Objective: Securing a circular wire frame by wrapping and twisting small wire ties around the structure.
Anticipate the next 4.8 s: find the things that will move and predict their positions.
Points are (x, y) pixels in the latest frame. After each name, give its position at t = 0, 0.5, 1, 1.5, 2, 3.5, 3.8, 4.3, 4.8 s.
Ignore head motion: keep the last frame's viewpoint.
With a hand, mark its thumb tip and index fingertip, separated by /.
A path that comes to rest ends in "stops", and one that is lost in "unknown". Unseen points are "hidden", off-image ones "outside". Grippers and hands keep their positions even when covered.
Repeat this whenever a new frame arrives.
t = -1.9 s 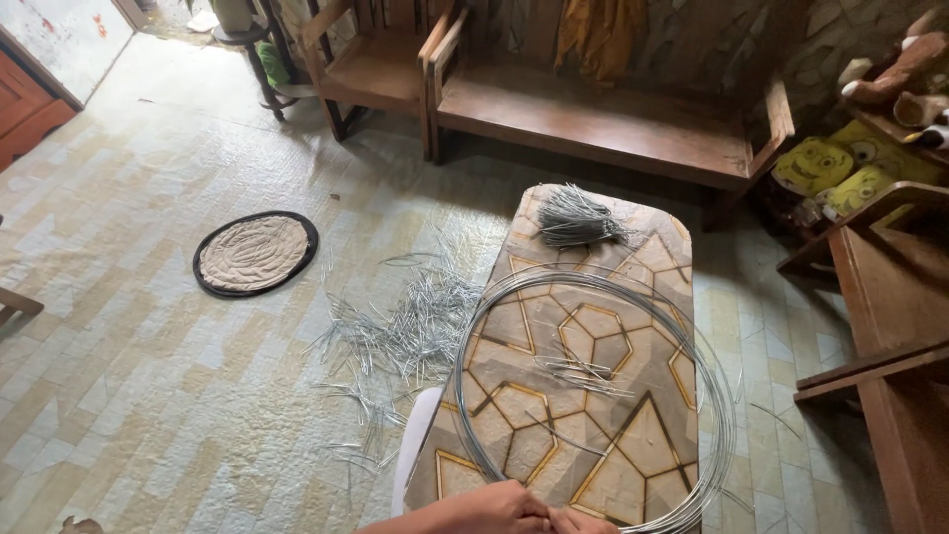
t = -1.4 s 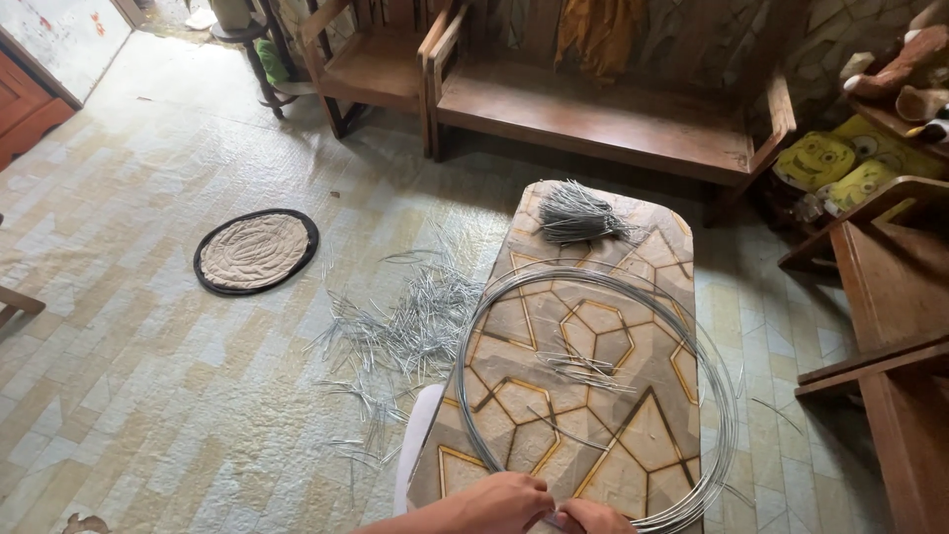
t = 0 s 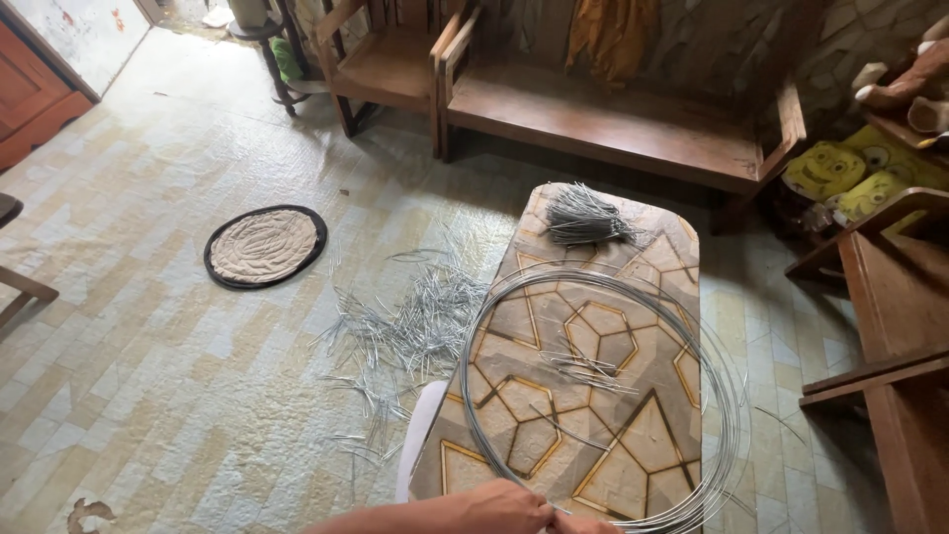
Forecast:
large circular coil of silver wire: (601, 400) (596, 401) (598, 402) (598, 401) (594, 397) (595, 376) stops
green-handled wire cutters: hidden hidden hidden hidden hidden outside outside (613, 533) outside
left hand: (545, 525)/(534, 518) (524, 532)/(523, 525) outside outside/(532, 530) (537, 512)/(538, 506) (548, 470)/(555, 468) (549, 475)/(554, 472) stops

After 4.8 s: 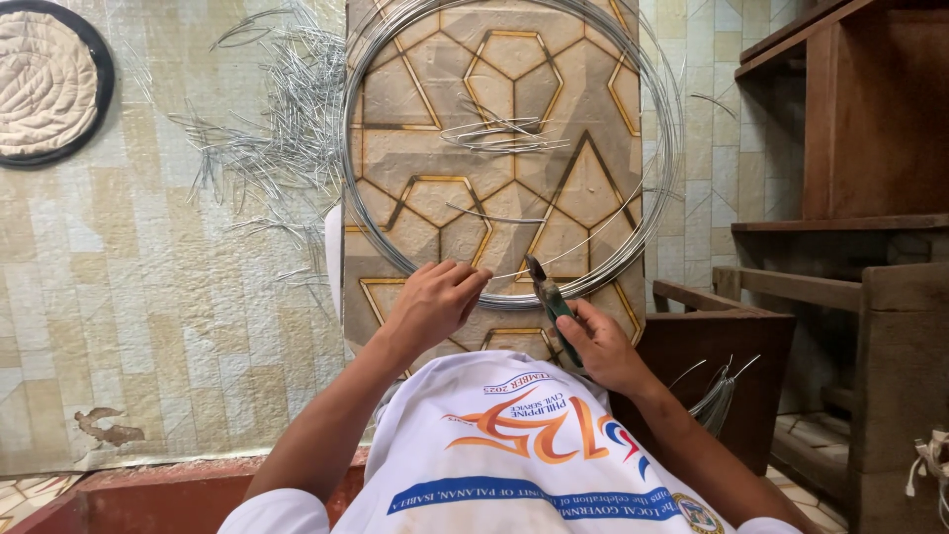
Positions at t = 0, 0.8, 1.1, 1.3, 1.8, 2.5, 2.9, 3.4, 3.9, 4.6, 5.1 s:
green-handled wire cutters: (556, 309) (561, 306) (565, 341) stops
left hand: (482, 287)/(485, 283) (478, 286)/(480, 285) (471, 283)/(476, 280) (473, 289)/(475, 288) (479, 296)/(480, 292) (495, 308)/(504, 299) (512, 315)/(523, 305) (487, 308)/(498, 305) (456, 284)/(454, 292) (571, 515)/(626, 506) (588, 332)/(616, 324)
right hand: (561, 318)/(553, 324) (563, 321)/(565, 326) (569, 359)/(584, 347) (567, 354)/(583, 345) (539, 278)/(539, 276) (546, 278)/(547, 276) (546, 282)/(548, 277) (543, 289)/(539, 289) (524, 302)/(521, 301) (521, 299)/(516, 296) (536, 303)/(524, 292)

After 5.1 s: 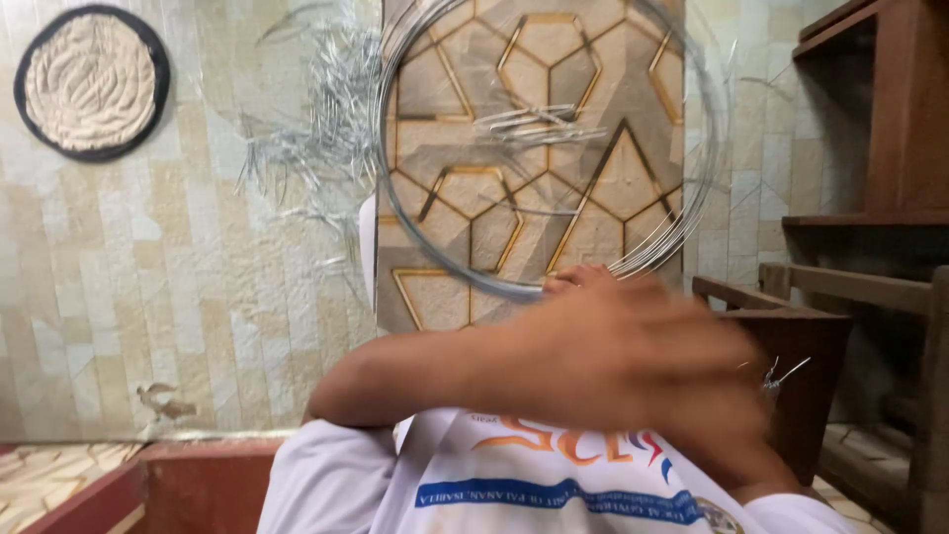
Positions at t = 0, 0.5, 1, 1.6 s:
short curved wire tie: (531, 211) (531, 211) (548, 204) (559, 201)
left hand: (619, 321)/(650, 313) (534, 208)/(544, 172) (552, 207)/(526, 159) (580, 210)/(571, 191)
right hand: (568, 293)/(555, 282) (548, 288)/(544, 282) stops

